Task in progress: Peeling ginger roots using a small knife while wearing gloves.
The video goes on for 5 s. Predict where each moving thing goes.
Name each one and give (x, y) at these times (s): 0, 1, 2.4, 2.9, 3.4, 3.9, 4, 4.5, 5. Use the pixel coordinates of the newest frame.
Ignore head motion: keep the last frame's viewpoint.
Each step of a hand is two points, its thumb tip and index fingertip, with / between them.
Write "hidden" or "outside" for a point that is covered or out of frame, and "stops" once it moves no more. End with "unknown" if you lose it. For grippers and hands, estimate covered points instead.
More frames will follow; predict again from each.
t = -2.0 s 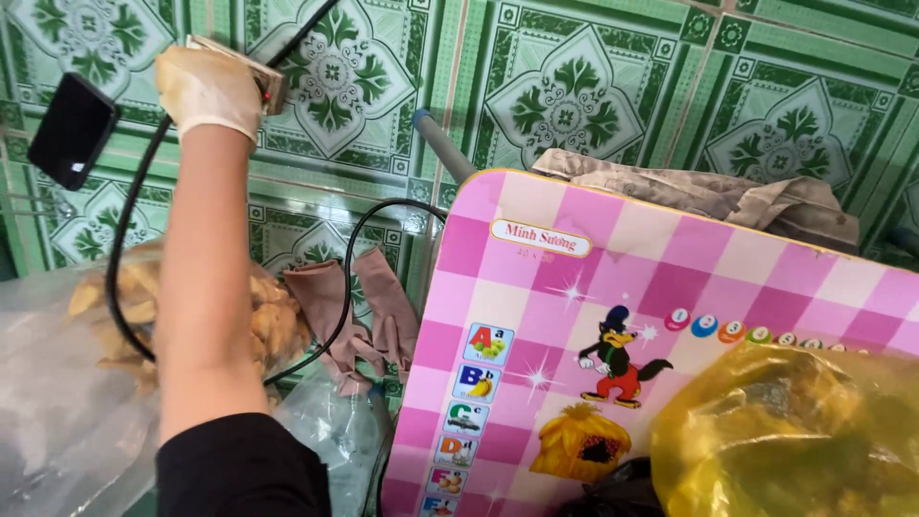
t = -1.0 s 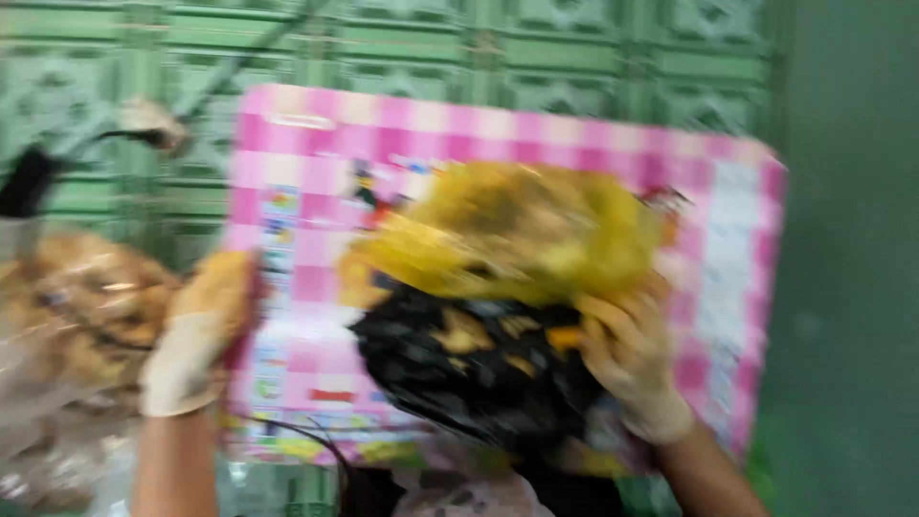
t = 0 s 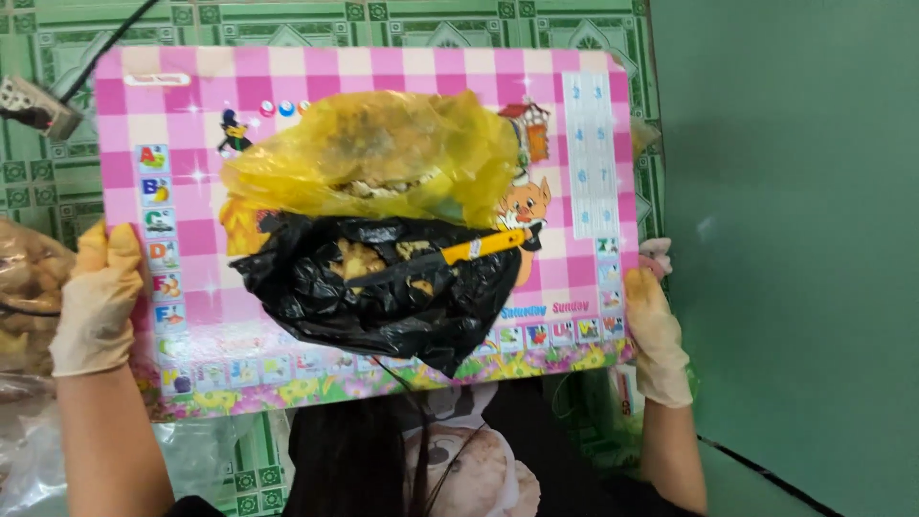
small yellow-handled knife: (442, 257) (441, 221) (405, 246) (397, 246) (398, 255) (391, 260) (389, 258) (386, 250) (391, 247)
piece of ginger root: (355, 263) (357, 267) (367, 250) (358, 252) (340, 273) (390, 271) (385, 267) (385, 258) (347, 244)
left hand: (125, 231)/(121, 218) (376, 290)/(358, 241) (385, 270)/(393, 233) (373, 269)/(379, 226) (361, 302)/(380, 229) (399, 267)/(401, 254) (391, 274)/(400, 256) (401, 246)/(375, 244) (364, 260)/(373, 231)
right hand: (632, 276)/(618, 279) (462, 233)/(464, 209) (418, 250)/(429, 248) (415, 251)/(430, 245) (423, 247)/(405, 239) (391, 269)/(421, 264) (391, 270)/(420, 264) (392, 267)/(421, 259) (408, 246)/(420, 241)

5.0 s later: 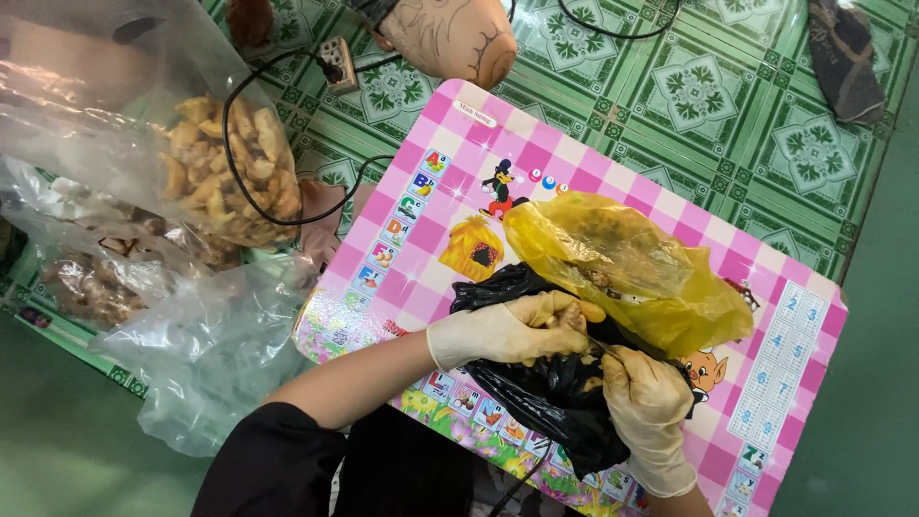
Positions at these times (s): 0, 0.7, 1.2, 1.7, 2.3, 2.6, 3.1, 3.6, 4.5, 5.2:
small yellow-handled knife: (605, 349) (591, 352) (585, 354) (587, 347) (590, 353) (586, 359) (587, 358) (589, 357) (596, 346) (588, 355)
piece of ginger root: (569, 323) (560, 338) (552, 333) (554, 330) (561, 336) stops
left hand: (583, 348)/(589, 323) (577, 343)/(555, 335) (573, 328)/(549, 326) (572, 319)/(554, 317) (575, 350)/(571, 337) (575, 344)/(572, 338) (568, 357)/(570, 343) (570, 358)/(567, 337) (574, 360)/(570, 341) (574, 339)/(560, 336)
right hand: (608, 352)/(610, 350) (583, 351)/(603, 365) (584, 355)/(605, 368) (575, 351)/(602, 364) (581, 353)/(604, 367) (575, 365)/(606, 374) (576, 360)/(607, 375) (584, 367)/(609, 382) (584, 356)/(614, 372) (584, 359)/(608, 370)

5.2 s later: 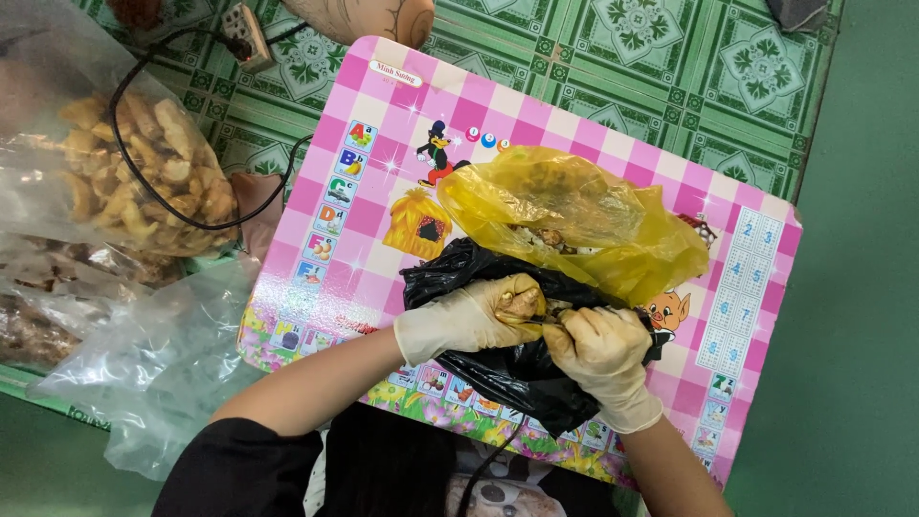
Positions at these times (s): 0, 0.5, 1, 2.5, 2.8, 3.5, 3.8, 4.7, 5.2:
small yellow-handled knife: (550, 319) (550, 318) (551, 317) (554, 306) (554, 305) (555, 304) (555, 310) (524, 334) (532, 347)
piece of ginger root: (521, 303) (521, 304) (523, 304) (522, 302) (521, 303) (521, 304) (521, 306) (519, 306) (521, 324)
left hand: (536, 303)/(522, 302) (539, 296)/(520, 303) (543, 299)/(524, 306) (539, 297)/(516, 306) (540, 294)/(517, 305) (536, 316)/(530, 306) (539, 316)/(539, 303) (530, 318)/(519, 309) (536, 368)/(534, 337)
right hand: (545, 324)/(572, 331) (539, 323)/(568, 327) (545, 318)/(572, 326) (542, 325)/(572, 332) (546, 321)/(577, 327) (547, 319)/(575, 331) (553, 315)/(564, 307) (547, 328)/(530, 312) (551, 348)/(539, 321)

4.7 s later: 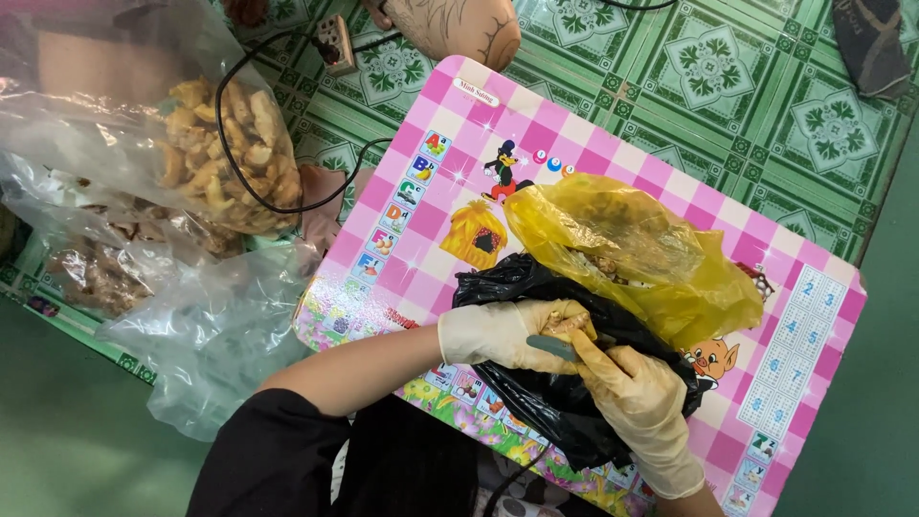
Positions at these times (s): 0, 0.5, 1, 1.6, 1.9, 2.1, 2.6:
small yellow-handled knife: (569, 353) (574, 367) (586, 357) (583, 350) (579, 369) stops
piece of ginger root: (564, 326) (572, 341) (571, 335) (568, 320) (573, 342) stops
left hand: (574, 340)/(564, 329) (583, 386)/(583, 356) (590, 385)/(581, 358) (588, 373)/(596, 330) (581, 395)/(603, 355) (587, 389)/(595, 354) (587, 389)/(598, 364)
right hand: (592, 351)/(579, 332) (593, 372)/(587, 343) (601, 367)/(597, 342) (602, 377)/(595, 341) (594, 383)/(603, 340) stops

